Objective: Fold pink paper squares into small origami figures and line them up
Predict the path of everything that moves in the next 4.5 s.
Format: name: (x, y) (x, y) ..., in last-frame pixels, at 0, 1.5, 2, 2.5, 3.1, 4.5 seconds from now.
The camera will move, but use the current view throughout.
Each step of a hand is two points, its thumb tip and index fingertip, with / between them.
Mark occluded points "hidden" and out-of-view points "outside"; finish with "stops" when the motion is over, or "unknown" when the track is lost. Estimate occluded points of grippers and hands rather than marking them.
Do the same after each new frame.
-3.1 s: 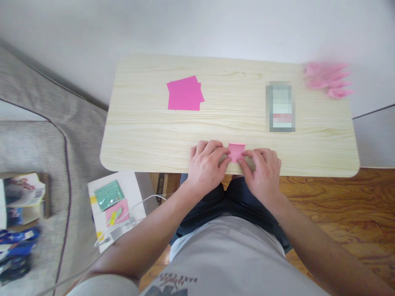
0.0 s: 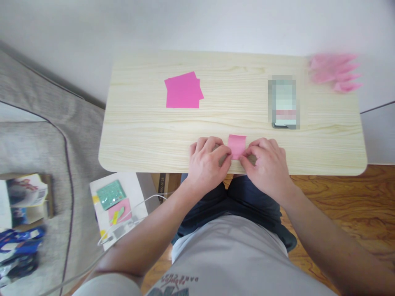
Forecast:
light pink origami paper: (237, 147) (235, 148) (232, 149) (232, 150) (234, 153) (228, 125)
left hand: (230, 155)/(231, 155) (226, 162)/(235, 160) (227, 174)/(235, 165) (226, 173)/(232, 166) (227, 168)/(231, 166) (220, 114)/(218, 116)
right hand: (241, 157)/(244, 158) (244, 157)/(243, 154) (239, 157)/(243, 155) (241, 159)/(243, 155) (247, 162)/(244, 157) (235, 131)/(239, 113)

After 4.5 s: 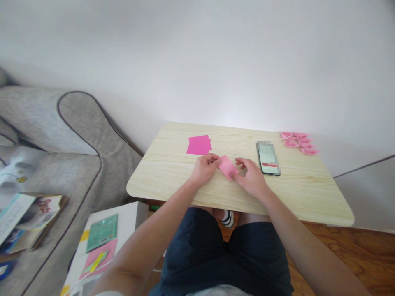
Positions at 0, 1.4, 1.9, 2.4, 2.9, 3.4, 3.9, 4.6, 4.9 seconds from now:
light pink origami paper: (228, 168) (232, 152) (228, 153) (230, 151) (228, 153) (225, 154) (224, 157) (224, 151) (227, 148)
left hand: (222, 160)/(221, 161) (235, 152)/(228, 153) (232, 150)/(228, 151) (230, 148)/(226, 150) (229, 152)/(226, 150) (221, 149)/(225, 148) (220, 150)/(224, 149) (221, 141)/(220, 139) (222, 141)/(218, 140)
right hand: (233, 173)/(235, 161) (225, 162)/(230, 160) (228, 157)/(240, 158) (231, 155)/(237, 153) (234, 150)/(239, 150) (224, 165)/(221, 161) (230, 162)/(228, 162) (227, 158)/(228, 159) (229, 155)/(231, 157)

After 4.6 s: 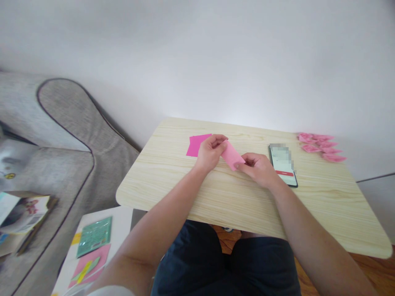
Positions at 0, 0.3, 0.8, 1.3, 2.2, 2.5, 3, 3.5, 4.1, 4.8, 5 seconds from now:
light pink origami paper: (232, 156) (235, 153) (234, 157) (232, 158) (252, 186) (257, 196) (259, 197) (245, 196) (243, 201) stops
left hand: (229, 144)/(227, 140) (230, 144)/(225, 141) (235, 146)/(231, 144) (234, 145)/(231, 145) (253, 172)/(255, 171) (264, 188)/(261, 174) (263, 215)/(259, 196) (236, 196)/(234, 172) (233, 205)/(237, 202) (235, 214)/(232, 213) (235, 211)/(230, 211)
right hand: (236, 165)/(236, 165) (239, 161)/(241, 164) (243, 154)/(240, 158) (239, 155)/(236, 158) (256, 188)/(255, 187) (255, 196)/(256, 198) (254, 201)/(254, 200) (255, 191)/(259, 202) (247, 226)/(244, 220) (252, 216)/(252, 216) (251, 213)/(254, 214)

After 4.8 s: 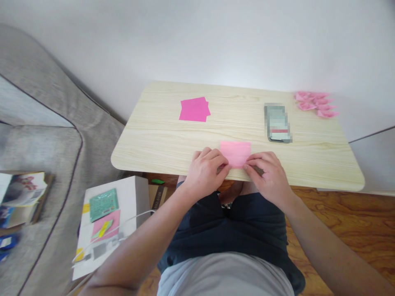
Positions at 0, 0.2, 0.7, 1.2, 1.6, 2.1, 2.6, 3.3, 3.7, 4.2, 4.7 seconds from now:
light pink origami paper: (235, 154) (236, 154) (235, 154) (238, 154) (241, 162) (240, 168) (239, 162) stops
left hand: (229, 166)/(227, 167) (230, 164)/(225, 166) (227, 164)/(224, 164) (222, 169)/(236, 169) (223, 168)/(232, 168) (229, 168)/(233, 167) (222, 170)/(227, 170) (229, 167)/(229, 162) (228, 165)/(229, 160) (227, 166)/(231, 160) (227, 166)/(228, 160)
right hand: (246, 167)/(246, 167) (245, 165)/(247, 166) (243, 165)/(249, 165) (251, 173)/(241, 168) (244, 192)/(236, 181) (246, 182)/(241, 178) (241, 164)/(240, 157) (234, 158)/(232, 158) (241, 157)/(238, 146) (245, 156)/(241, 149) (250, 158)/(249, 151)

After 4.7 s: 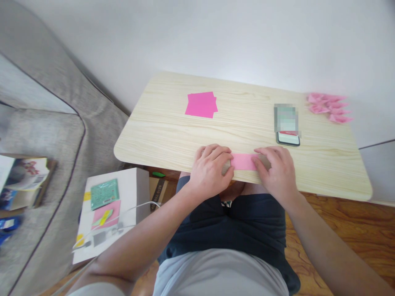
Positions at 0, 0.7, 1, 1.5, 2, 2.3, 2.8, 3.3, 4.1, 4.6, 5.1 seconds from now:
left hand: (233, 166)/(234, 160) (230, 165)/(237, 166) (241, 167)/(238, 166) (240, 174)/(241, 175) (247, 173)/(242, 175) (247, 172)/(240, 174) (247, 172)/(240, 174) (244, 173)/(241, 173) (237, 171)/(238, 154) (230, 174)/(239, 171) (234, 172)/(236, 172)
right hand: (256, 159)/(256, 152) (250, 189)/(249, 169) (256, 187)/(250, 182) (254, 172)/(254, 174) (254, 169)/(255, 172) (253, 168)/(254, 171) (254, 169)/(256, 171) (258, 176)/(254, 176) (251, 177)/(255, 163) (260, 174)/(252, 176) (266, 174)/(256, 171)

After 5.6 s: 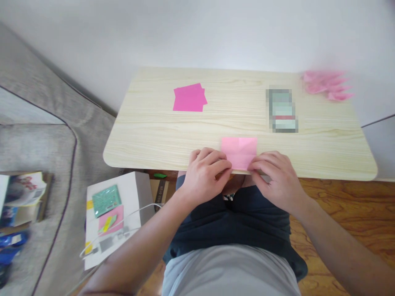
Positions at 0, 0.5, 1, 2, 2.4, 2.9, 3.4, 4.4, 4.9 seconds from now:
left hand: (230, 169)/(232, 170) (229, 166)/(231, 167) (229, 162)/(229, 163) (234, 164)/(228, 159) (231, 158)/(226, 159) (230, 156)/(226, 158) (231, 158)/(226, 158) (222, 158)/(232, 156) (232, 162)/(234, 154)
right hand: (255, 171)/(250, 172) (253, 168)/(252, 167) (252, 164)/(254, 164) (249, 160)/(252, 159) (248, 158)/(251, 158) (248, 158)/(250, 157) (248, 159)/(250, 159) (253, 158)/(252, 151) (250, 162)/(250, 151)

